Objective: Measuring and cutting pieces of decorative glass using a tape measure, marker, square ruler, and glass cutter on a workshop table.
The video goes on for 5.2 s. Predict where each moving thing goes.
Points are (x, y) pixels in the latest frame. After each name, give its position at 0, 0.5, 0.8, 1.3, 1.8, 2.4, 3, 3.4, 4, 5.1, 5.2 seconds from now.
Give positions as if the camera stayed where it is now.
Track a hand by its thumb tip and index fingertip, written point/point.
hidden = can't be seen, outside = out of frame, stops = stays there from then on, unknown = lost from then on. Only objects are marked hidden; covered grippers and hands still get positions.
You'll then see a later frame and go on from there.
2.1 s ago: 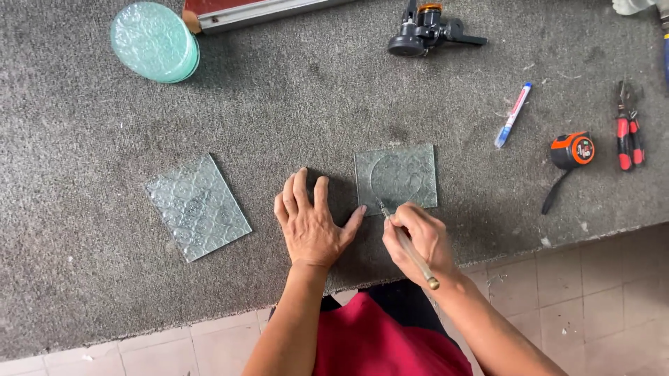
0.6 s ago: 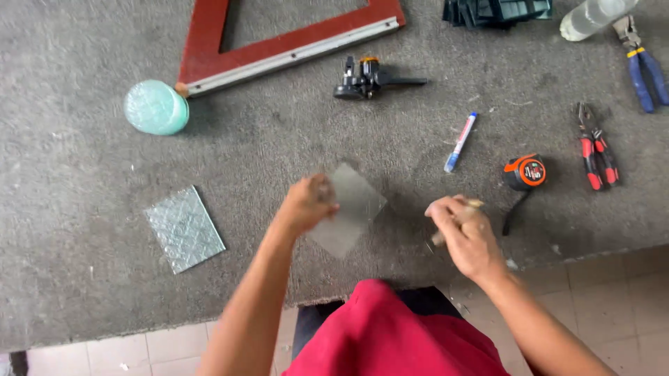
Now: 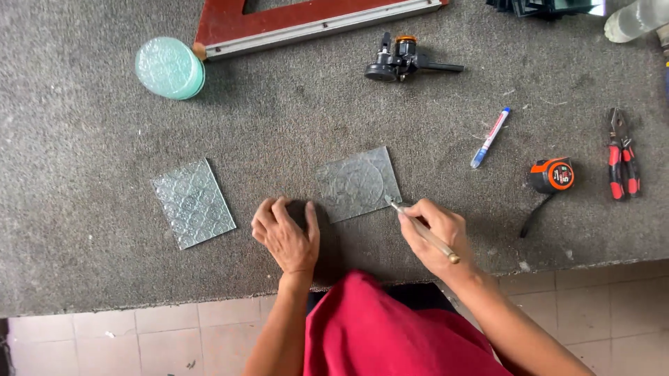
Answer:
pen-style glass cutter: (423, 231) (414, 232) (416, 241) (486, 239) (507, 209) (485, 206) (485, 212) (450, 224) (406, 242) (385, 247) (383, 252)
patterned glass pane: (359, 185) (359, 185) (359, 182) (377, 180) (417, 176) (415, 182) (360, 182) (359, 192) (355, 188) stops
wavy-edged glass strip: hidden hidden hidden hidden hidden (431, 170) (447, 175) stops
left hand: (312, 203)/(288, 200) (321, 203)/(292, 199) (333, 199)/(311, 197) (363, 182)/(340, 178) (372, 177)/(369, 177) (380, 180)/(377, 180) (342, 196)/(334, 191) (326, 223)/(310, 227) (309, 210)/(292, 196) (313, 207)/(297, 192) (313, 205)/(296, 191)
right hand: (403, 214)/(404, 219) (395, 213)/(402, 221) (401, 226)/(409, 235) (481, 243)/(483, 220) (513, 201)/(488, 200) (500, 196)/(481, 198) (482, 203)/(471, 209) (447, 216)/(461, 189) (381, 235)/(381, 224) (367, 226)/(370, 234) (364, 228)/(373, 238)

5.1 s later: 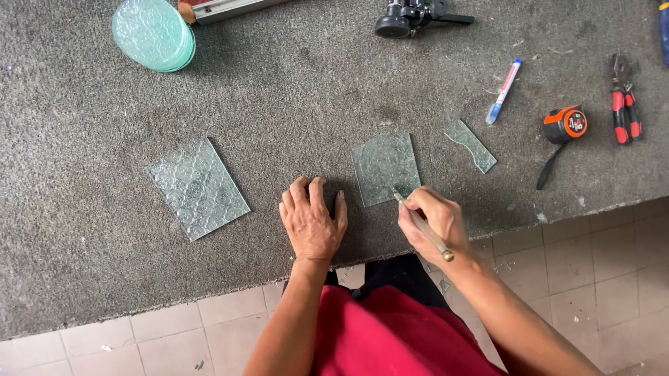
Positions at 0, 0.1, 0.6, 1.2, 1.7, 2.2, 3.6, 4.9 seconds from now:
pen-style glass cutter: (423, 226) (424, 230) (497, 225) (495, 191) (472, 184) (471, 180) (453, 187) (491, 210)
patterned glass pane: (386, 170) (386, 170) (387, 177) (420, 183) (414, 181) (398, 186) (438, 177) (468, 191)
left hand: (339, 194)/(322, 181) (339, 192)/(321, 179) (376, 171)/(352, 133) (384, 168)/(374, 169) (377, 168)/(369, 169) (362, 167)/(354, 168) (378, 182)/(361, 167) (204, 200)/(175, 213)
right hand: (402, 206)/(406, 214) (400, 209)/(410, 218) (485, 220)/(477, 217) (492, 184)/(474, 181) (476, 174)/(458, 179) (474, 172)/(456, 176) (431, 194)/(424, 192) (465, 212)/(467, 208)

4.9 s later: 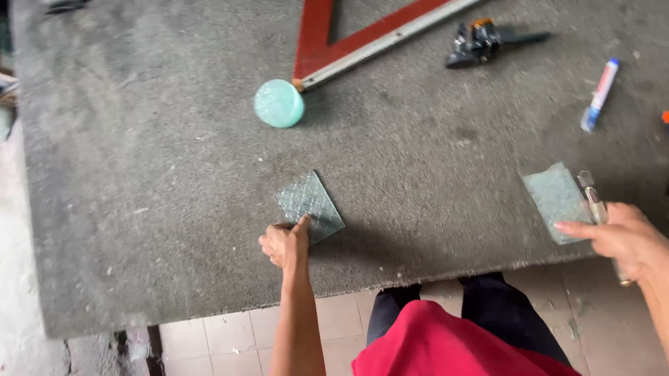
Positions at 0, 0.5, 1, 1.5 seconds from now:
pen-style glass cutter: (604, 227) outside (613, 335) outside
patterned glass pane: (559, 203) outside (555, 266) hidden
patterned glass pane: (310, 209) (351, 215) (450, 210) (486, 174)
left hand: (306, 217)/(286, 227) (344, 234)/(346, 237) (446, 232)/(446, 228) (477, 201)/(489, 213)
right hand: (567, 229)/(571, 225) outside (597, 335)/(589, 340) outside

